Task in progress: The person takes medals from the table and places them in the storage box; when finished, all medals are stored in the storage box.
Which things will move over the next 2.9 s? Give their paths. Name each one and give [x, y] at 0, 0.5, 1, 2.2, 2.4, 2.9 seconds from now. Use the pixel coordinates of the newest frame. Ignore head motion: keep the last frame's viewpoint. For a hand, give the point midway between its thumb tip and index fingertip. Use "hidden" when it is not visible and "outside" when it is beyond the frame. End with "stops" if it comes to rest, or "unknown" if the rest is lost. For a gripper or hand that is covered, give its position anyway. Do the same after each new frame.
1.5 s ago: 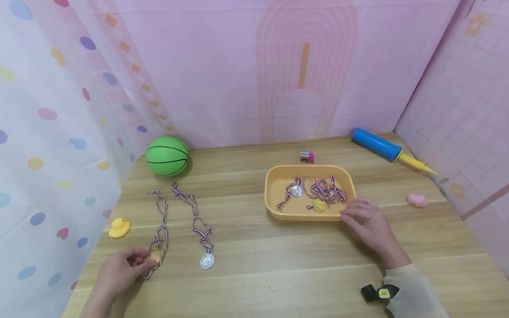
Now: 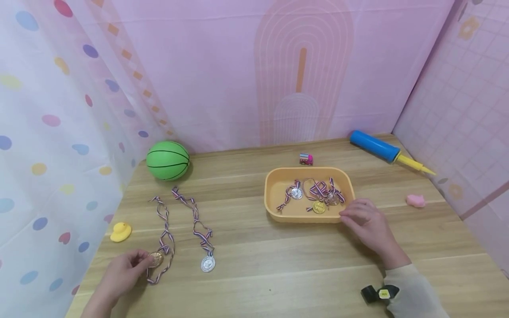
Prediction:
bronze medal with striped ribbon: [156, 259] [153, 245] [155, 218] [217, 155] [232, 148] [265, 137]
left hand: [145, 258] [141, 244] [142, 217] [203, 155] [217, 148] [249, 137]

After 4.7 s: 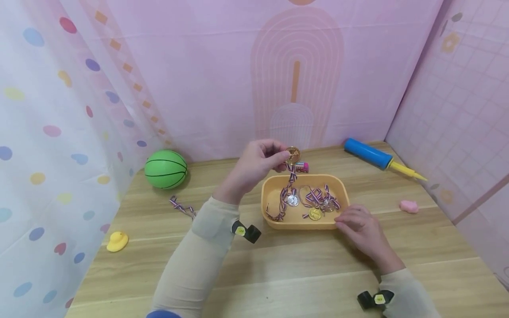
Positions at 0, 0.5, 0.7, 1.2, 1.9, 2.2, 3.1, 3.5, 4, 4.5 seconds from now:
bronze medal with striped ribbon: [293, 155] [294, 184] [293, 195] [292, 213] stops
left hand: [278, 156] [279, 183] [280, 192] [278, 206] [276, 212] [276, 206] [195, 226] [193, 257] [194, 270] [198, 265]

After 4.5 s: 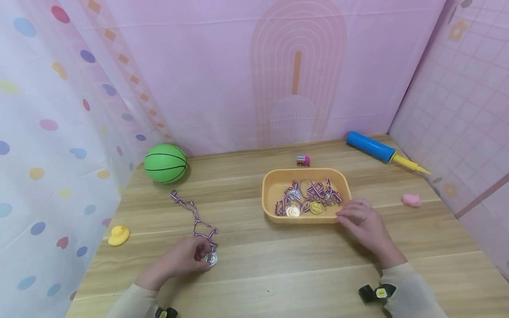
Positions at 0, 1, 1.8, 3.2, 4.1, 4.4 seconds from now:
silver medal with striped ribbon: [211, 259] [213, 258] [219, 246] [233, 207] [259, 160] [270, 136]
left hand: [199, 260] [200, 257] [207, 245] [221, 207] [243, 160] [255, 137]

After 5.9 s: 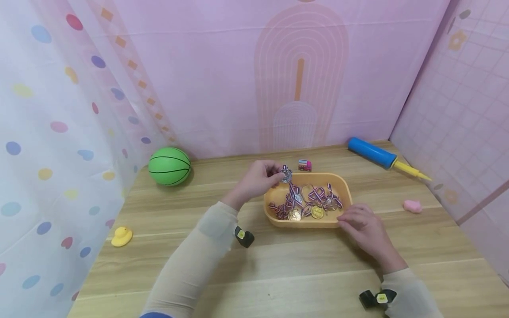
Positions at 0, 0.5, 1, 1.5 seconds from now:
silver medal with striped ribbon: [285, 176] [282, 187] [283, 195] [286, 203]
left hand: [272, 176] [268, 187] [269, 192] [272, 198]

